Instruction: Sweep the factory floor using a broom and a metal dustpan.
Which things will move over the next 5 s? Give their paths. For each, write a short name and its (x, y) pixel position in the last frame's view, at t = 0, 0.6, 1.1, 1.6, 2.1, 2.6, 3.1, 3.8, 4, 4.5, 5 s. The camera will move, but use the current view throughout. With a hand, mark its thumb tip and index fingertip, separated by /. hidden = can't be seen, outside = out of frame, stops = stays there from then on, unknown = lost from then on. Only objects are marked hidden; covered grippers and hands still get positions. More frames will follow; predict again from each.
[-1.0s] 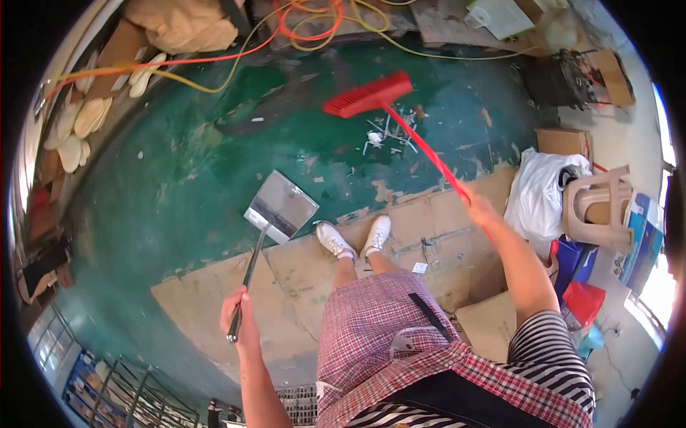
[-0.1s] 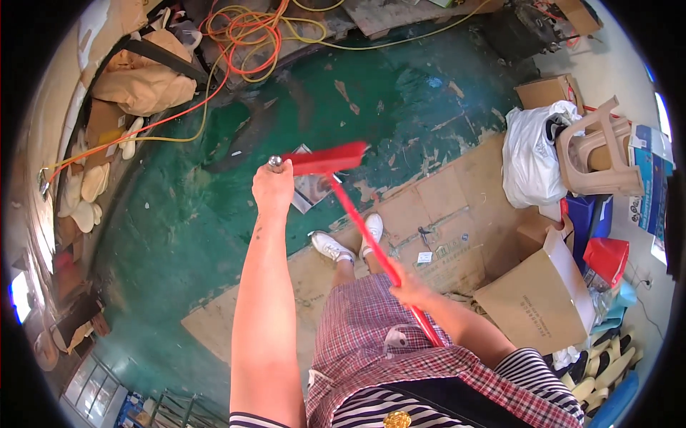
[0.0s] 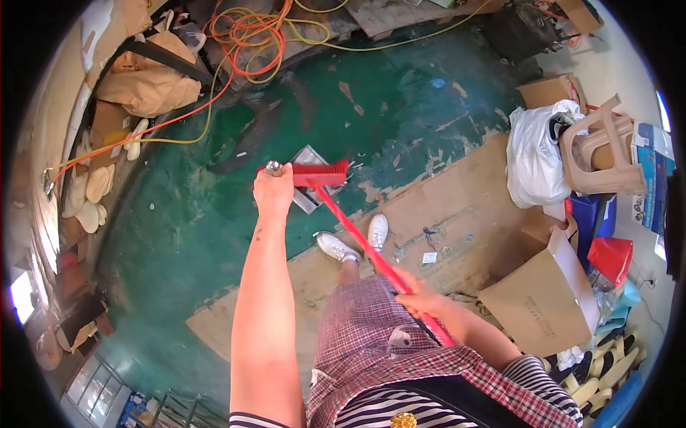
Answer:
red broom: (342, 217) (345, 224) (435, 164) (335, 221) (311, 272) (453, 273) (375, 269) (344, 266) (401, 235) (304, 291) (358, 291)
long-handled metal dustpan: (310, 190) (308, 193) (299, 202) (282, 215) (292, 222) (332, 231) (318, 240) (305, 245) (295, 248) (270, 254) (252, 266)
left hand: (288, 166)/(285, 177) (294, 178)/(289, 187) (256, 222)/(256, 228) (237, 233)/(237, 239) (235, 234)/(234, 235) (258, 244)/(256, 241) (275, 241)/(272, 237) (271, 248)/(270, 247) (256, 252)/(255, 250) (233, 244)/(232, 246) (210, 255)/(208, 257)
right hand: (404, 298)/(401, 267) (391, 302)/(391, 271) (436, 228)/(442, 200) (389, 303)/(386, 269) (344, 330)/(341, 305) (429, 299)/(441, 287) (366, 332)/(377, 316) (339, 341)/(350, 320) (369, 279)/(384, 263) (298, 352)/(309, 337) (327, 319)/(342, 310)

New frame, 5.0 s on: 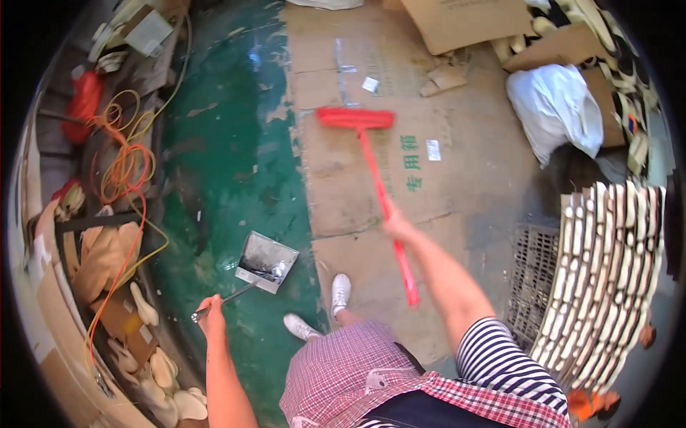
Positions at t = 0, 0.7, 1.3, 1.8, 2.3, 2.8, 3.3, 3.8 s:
red broom: (372, 164) (275, 193) (195, 291) (208, 308) (220, 299) (205, 327) (218, 324) (184, 357)
long-handled metal dustpan: (266, 263) (233, 314) (245, 376) (258, 371) (260, 365) (273, 370) (272, 379) (269, 386)
left hand: (220, 293)/(222, 299) (233, 380)/(235, 376) outside outside outside outside outside outside
right hand: (392, 223)/(391, 198) (327, 252)/(317, 225) (243, 310)/(226, 300) (264, 308)/(246, 303) (302, 295)/(293, 285) (239, 314)/(235, 310) (268, 297)/(260, 290) (214, 332)/(208, 326)

